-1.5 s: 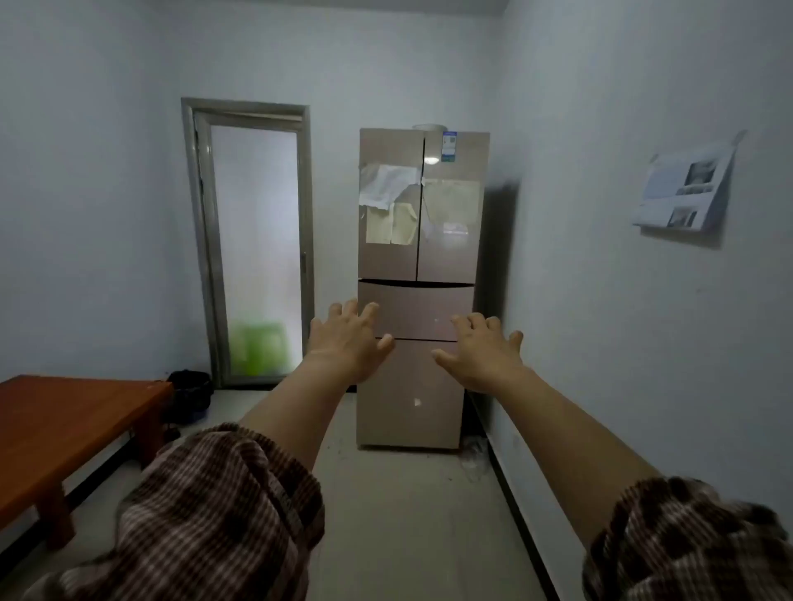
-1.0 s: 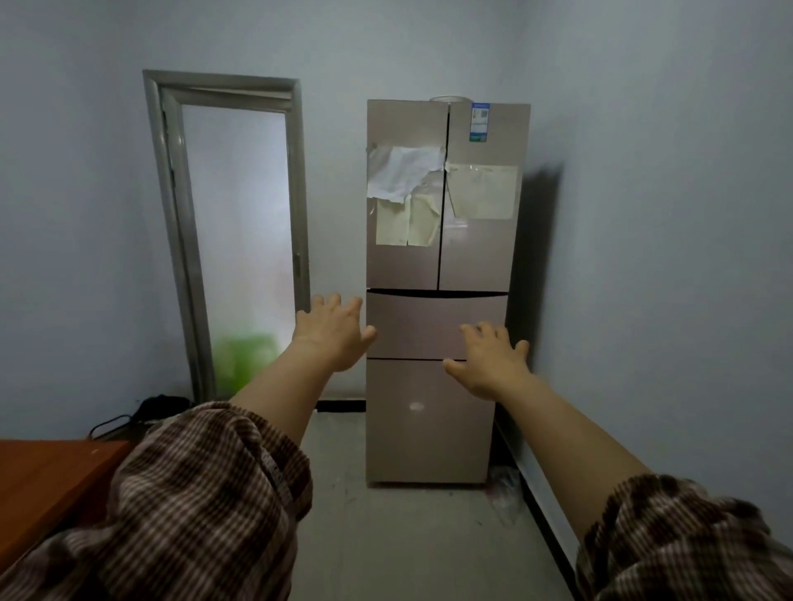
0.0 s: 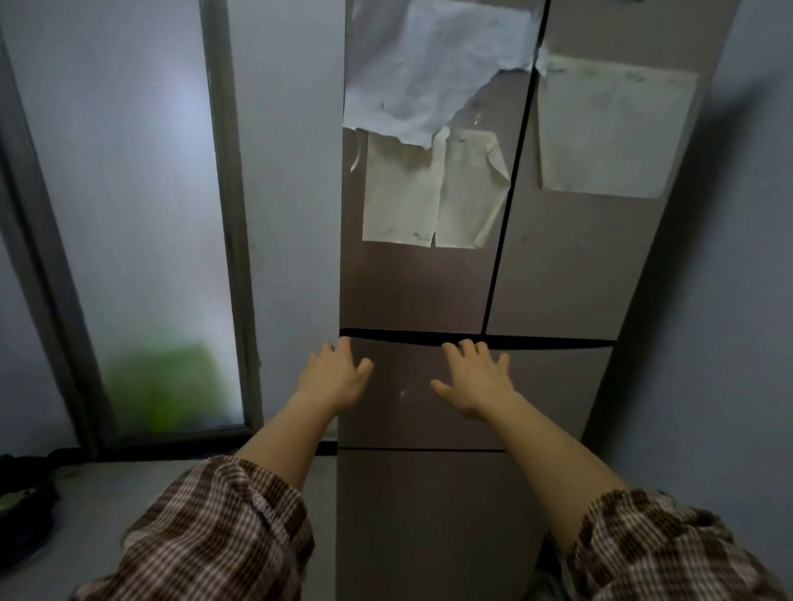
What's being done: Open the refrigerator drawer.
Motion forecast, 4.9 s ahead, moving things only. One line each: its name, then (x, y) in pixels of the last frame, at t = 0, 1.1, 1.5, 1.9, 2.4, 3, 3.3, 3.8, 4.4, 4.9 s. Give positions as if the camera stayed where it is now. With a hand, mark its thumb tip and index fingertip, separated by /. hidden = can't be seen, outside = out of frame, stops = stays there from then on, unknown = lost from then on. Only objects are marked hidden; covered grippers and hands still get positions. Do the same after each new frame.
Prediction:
refrigerator compartment door with white lining: (465, 399) (458, 403) (511, 487) (630, 549) (722, 538) (734, 527) (694, 501) stops
clear plastic refrigerator drawer: hidden hidden (450, 382) (450, 382) (450, 382) (450, 382) (450, 382) (450, 382) (452, 383) (460, 399)
left hand: (366, 355)/(347, 337) (360, 347)/(350, 363) (488, 427)/(496, 420) (638, 478)/(631, 445) (706, 481)/(728, 443) (735, 484)/(753, 438) (584, 440)/(575, 401) (441, 390)/(431, 390) (419, 357)/(425, 356) (420, 372)/(429, 381)
right hand: (430, 377)/(446, 340) (412, 361)/(412, 370) (522, 402)/(529, 398) (663, 462)/(656, 431) outside outside (680, 426)/(670, 415) (480, 387)/(483, 388) (469, 359)/(467, 358) (480, 377)/(475, 383)

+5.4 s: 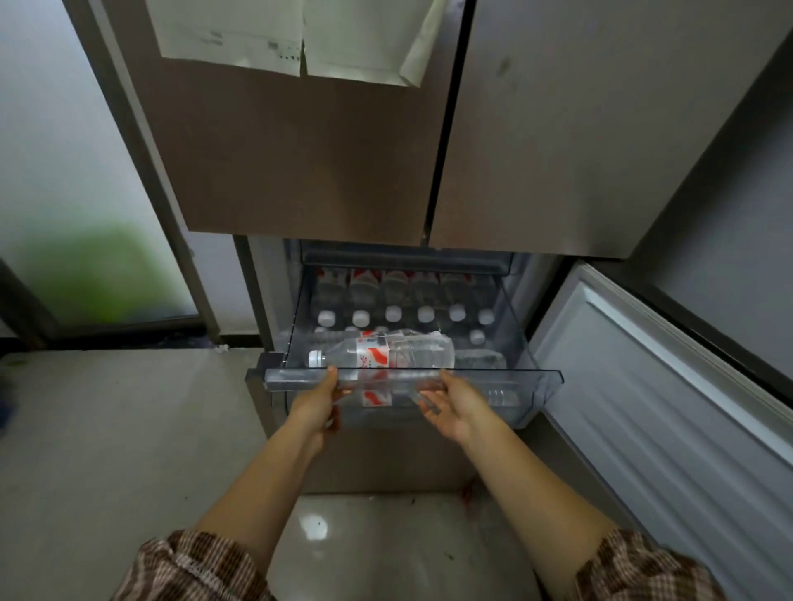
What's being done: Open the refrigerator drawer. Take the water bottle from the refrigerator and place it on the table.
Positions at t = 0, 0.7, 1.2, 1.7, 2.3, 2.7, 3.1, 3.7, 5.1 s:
water bottle with red label: (384, 353) (384, 353) (390, 364) (402, 330) (379, 326) outside hidden hidden hidden
water bottle with red label: hidden (357, 330) (366, 335) (363, 333) (408, 283) (146, 423) outside hidden hidden
left hand: (336, 363)/(353, 384) (326, 344)/(330, 347) (330, 369)/(330, 354) (371, 310)/(361, 305) (376, 289)/(360, 274) outside unknown
right hand: (433, 372)/(425, 375) (443, 327)/(438, 335) (419, 331)/(425, 342) (407, 274)/(422, 295) (389, 234)/(405, 230) (26, 333)/(78, 311) unknown

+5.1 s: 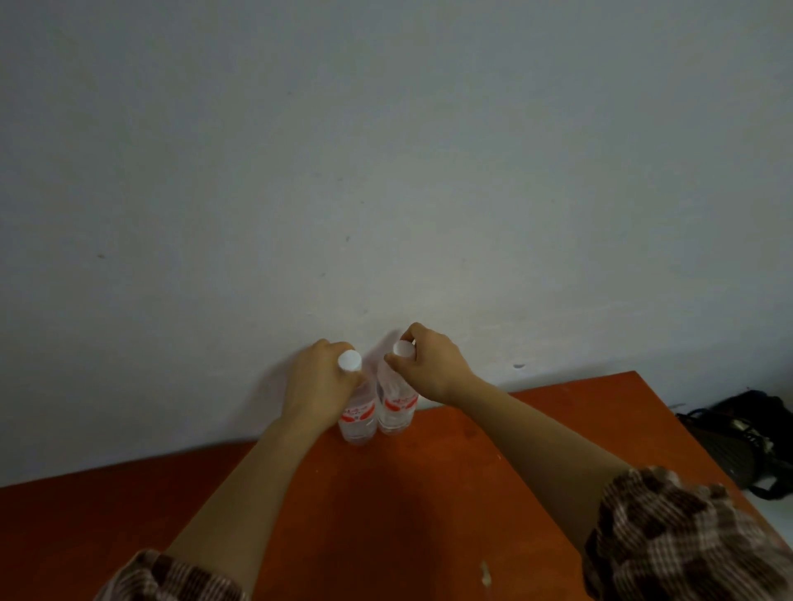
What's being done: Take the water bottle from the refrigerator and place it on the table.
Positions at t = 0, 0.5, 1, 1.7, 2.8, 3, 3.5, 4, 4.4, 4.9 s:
water bottle with red label: (398, 392) (395, 388) (381, 379) stops
left hand: (355, 368)/(346, 374) (358, 364)/(339, 332) (552, 458)/(548, 426) unknown
right hand: (388, 352)/(404, 345) (405, 368)/(411, 343) (622, 487)/(619, 449) unknown

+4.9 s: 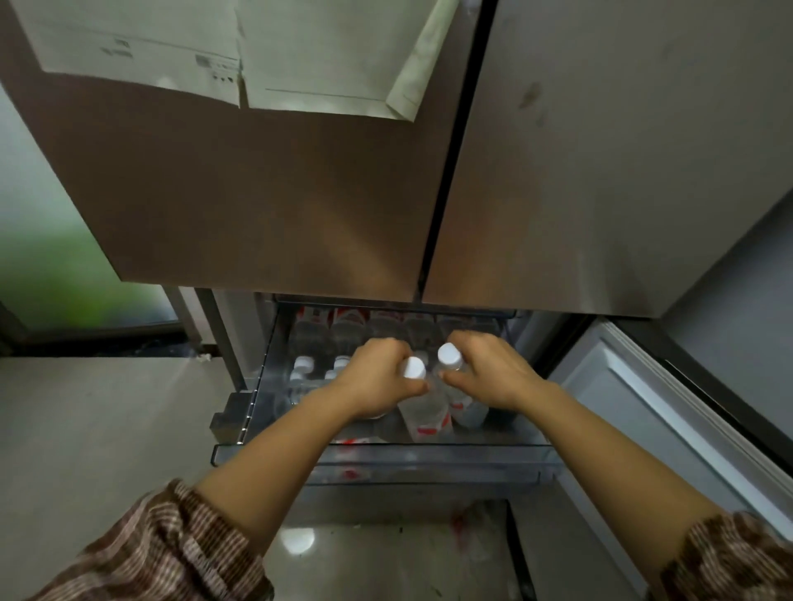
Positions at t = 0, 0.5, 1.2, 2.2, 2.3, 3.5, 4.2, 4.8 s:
water bottle with red label: (424, 406) (236, 404) hidden hidden hidden hidden hidden hidden
water bottle with red label: (461, 390) (328, 392) hidden hidden hidden hidden hidden hidden
left hand: (428, 383)/(402, 380) (242, 343)/(222, 331) unknown
right hand: (440, 370)/(455, 363) (294, 339)/(312, 319) unknown

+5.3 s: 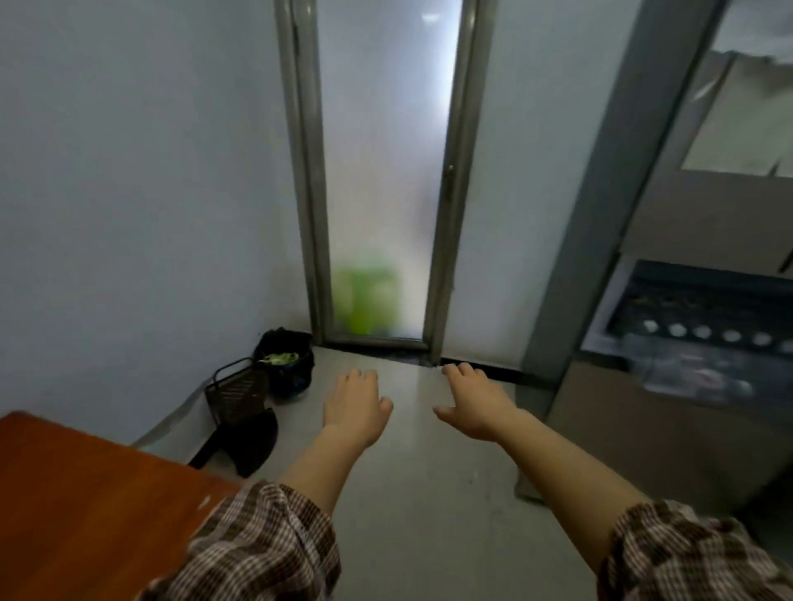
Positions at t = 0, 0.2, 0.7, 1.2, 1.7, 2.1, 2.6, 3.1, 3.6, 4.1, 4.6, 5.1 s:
water bottle with red label: hidden hidden hidden hidden (704, 371) (699, 381) (715, 350) (714, 318) (732, 268) (621, 334) (411, 457) (60, 535)
water bottle with red label: hidden hidden (682, 349) (682, 349) (682, 349) (675, 354) (707, 335) (736, 316) (752, 271) (624, 334) (429, 424) (126, 477)
left hand: (385, 392)/(372, 377) (507, 375)/(493, 356) (663, 334)/(654, 325) (735, 330)/(725, 325) (734, 372)/(720, 374) (735, 384)/(722, 385) (744, 356)/(739, 352) (717, 309)/(702, 305) (727, 250)/(708, 239) (613, 297)/(593, 289) (392, 407)/(363, 401) (55, 485)/(26, 495)
right hand: (431, 405)/(443, 367) (545, 394)/(558, 364) (705, 350)/(716, 332) (759, 327)/(761, 323) (743, 360)/(722, 350) (727, 370)/(718, 364) (748, 345)/(750, 345) (743, 304)/(746, 304) (745, 249)/(748, 242) (624, 291)/(629, 291) (420, 388)/(418, 379) (89, 446)/(91, 431)

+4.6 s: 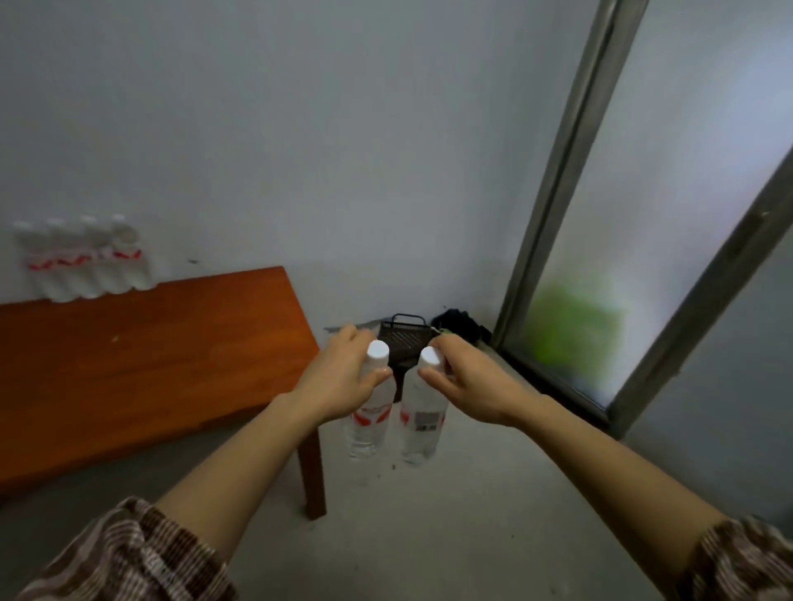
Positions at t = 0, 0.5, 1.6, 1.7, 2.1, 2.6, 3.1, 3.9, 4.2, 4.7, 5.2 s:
water bottle with red label: (370, 405) (212, 305) (143, 222) (139, 221) (137, 218) (139, 222) (138, 220) hidden hidden hidden hidden
water bottle with red label: (424, 409) (260, 308) (185, 242) (181, 241) (179, 242) (179, 242) (179, 242) hidden hidden hidden hidden
left hand: (392, 363)/(378, 345) (229, 285)/(220, 282) (163, 220)/(159, 219) (159, 221)/(155, 218) (156, 217)/(154, 213) (145, 241)/(148, 220) (232, 237)/(236, 229) (528, 452)/(543, 423) (741, 560)/(748, 527) outside outside
right hand: (419, 363)/(431, 360) (249, 275)/(259, 271) (181, 220)/(185, 216) (178, 220)/(182, 215) (170, 218)/(176, 215) (173, 221)/(187, 211) (246, 245)/(262, 234) (551, 496)/(608, 481) outside outside outside

